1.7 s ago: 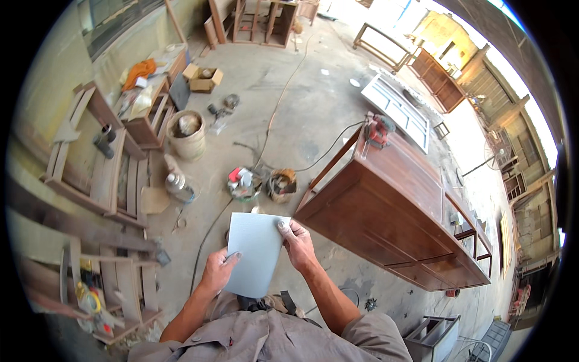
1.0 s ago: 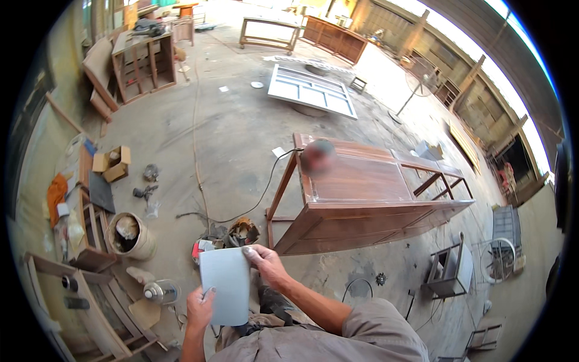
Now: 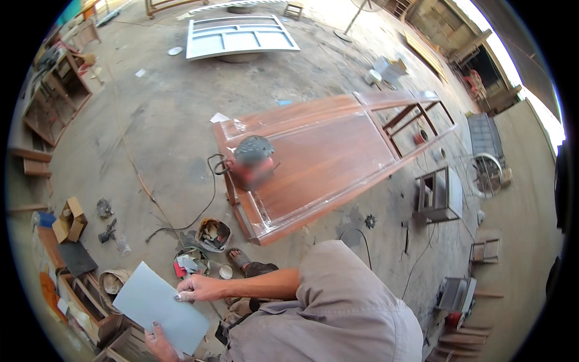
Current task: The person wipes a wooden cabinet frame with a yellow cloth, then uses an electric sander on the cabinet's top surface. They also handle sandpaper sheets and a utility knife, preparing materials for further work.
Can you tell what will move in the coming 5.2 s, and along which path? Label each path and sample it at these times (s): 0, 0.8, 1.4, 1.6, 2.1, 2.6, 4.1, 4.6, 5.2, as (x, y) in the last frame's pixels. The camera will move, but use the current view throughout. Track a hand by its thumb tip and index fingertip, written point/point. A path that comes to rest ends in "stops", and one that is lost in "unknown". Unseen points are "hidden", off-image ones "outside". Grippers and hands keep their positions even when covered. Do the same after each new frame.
sandpaper sheet, grey with yellow backing: (161, 309) (163, 288) (162, 349) (171, 361) (172, 356) outside (223, 333) (246, 316) (238, 316)
left hand: (154, 322)/(154, 316) (170, 319)/(171, 311) (182, 356)/(190, 357) outside outside outside (228, 348)/(224, 344) (252, 327)/(244, 321) (245, 327)/(238, 321)
right hand: (176, 297)/(183, 302) (191, 290)/(195, 294) (170, 339)/(175, 337) (173, 345)/(179, 344) (180, 331)/(185, 328) (188, 328)/(192, 325) (244, 278)/(248, 278) (212, 253)/(212, 252) (203, 255)/(202, 253)

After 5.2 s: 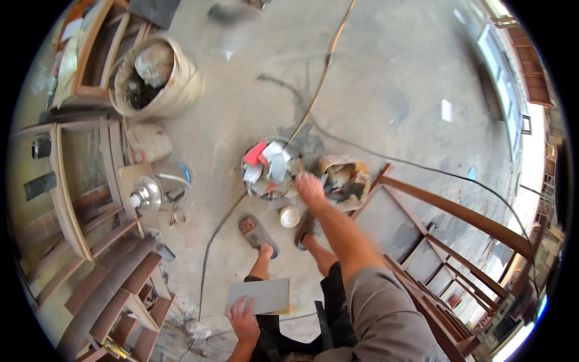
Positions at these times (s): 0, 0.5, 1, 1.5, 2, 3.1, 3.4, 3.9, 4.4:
sandpaper sheet, grey with yellow backing: (259, 297) (233, 253) (269, 314) outside outside outside outside outside outside
utility knife with yellow handle: (300, 172) (330, 342) outside outside outside outside outside outside outside
left hand: (252, 315)/(253, 302) (217, 275)/(214, 266) (242, 324)/(244, 315) outside outside outside outside stops
right hand: (300, 182)/(301, 179) (339, 349)/(351, 342) outside outside outside outside outside outside outside

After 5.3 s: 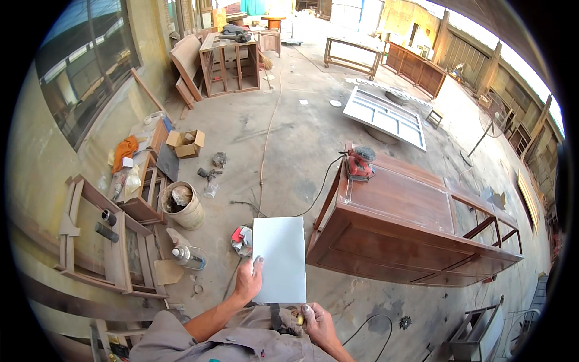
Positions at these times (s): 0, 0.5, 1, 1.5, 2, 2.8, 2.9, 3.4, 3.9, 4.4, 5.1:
sandpaper sheet, grey with yellow backing: (279, 260) (283, 259) (279, 265) (276, 266) (283, 273) (286, 279) (284, 279) (280, 283) (311, 290) (321, 267) (310, 276)
utility knife with yellow handle: (301, 315) (304, 313) (301, 322) (311, 300) (319, 291) (326, 280) (326, 279) (360, 270) (335, 294) (353, 283) (337, 291)
left hand: (261, 260)/(260, 264) (266, 258)/(265, 265) (263, 264)/(257, 276) (262, 264)/(259, 271) (270, 267)/(269, 275) (274, 274)/(272, 282) (272, 273)/(272, 280) (266, 274)/(264, 278) (291, 293)/(296, 288) (291, 272)/(296, 266) (298, 271)/(304, 266)
right hand: (305, 308)/(299, 313) (309, 305)/(304, 302) (306, 315)/(301, 313) (316, 306)/(310, 304) (323, 293)/(316, 293) (330, 279)/(323, 280) (329, 280)/(323, 280) (362, 278)/(352, 282) (331, 296)/(319, 302) (338, 287)/(334, 289) (325, 296)/(322, 294)

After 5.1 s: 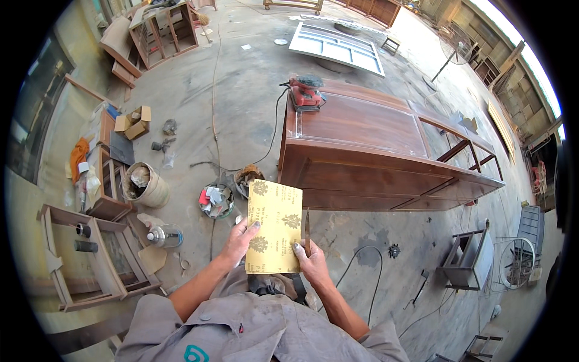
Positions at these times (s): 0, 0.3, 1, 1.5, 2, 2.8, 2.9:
sandpaper sheet, grey with yellow backing: (273, 227) (271, 229) (250, 242) (266, 244) (268, 248) (270, 256) (269, 255)
utility knife with yellow handle: (307, 237) (304, 238) (298, 228) (316, 236) (312, 247) (316, 238) (317, 239)
left hand: (257, 225)/(263, 217) (256, 225)/(260, 216) (236, 232)/(247, 227) (230, 231)/(237, 226) (244, 240)/(243, 230) (244, 248)/(243, 234) (242, 248)/(242, 235)
right hand: (295, 245)/(291, 243) (292, 246)/(289, 242) (292, 240)/(294, 230) (307, 245)/(304, 242) (308, 251)/(307, 247) (310, 246)/(307, 241) (311, 246)/(308, 242)

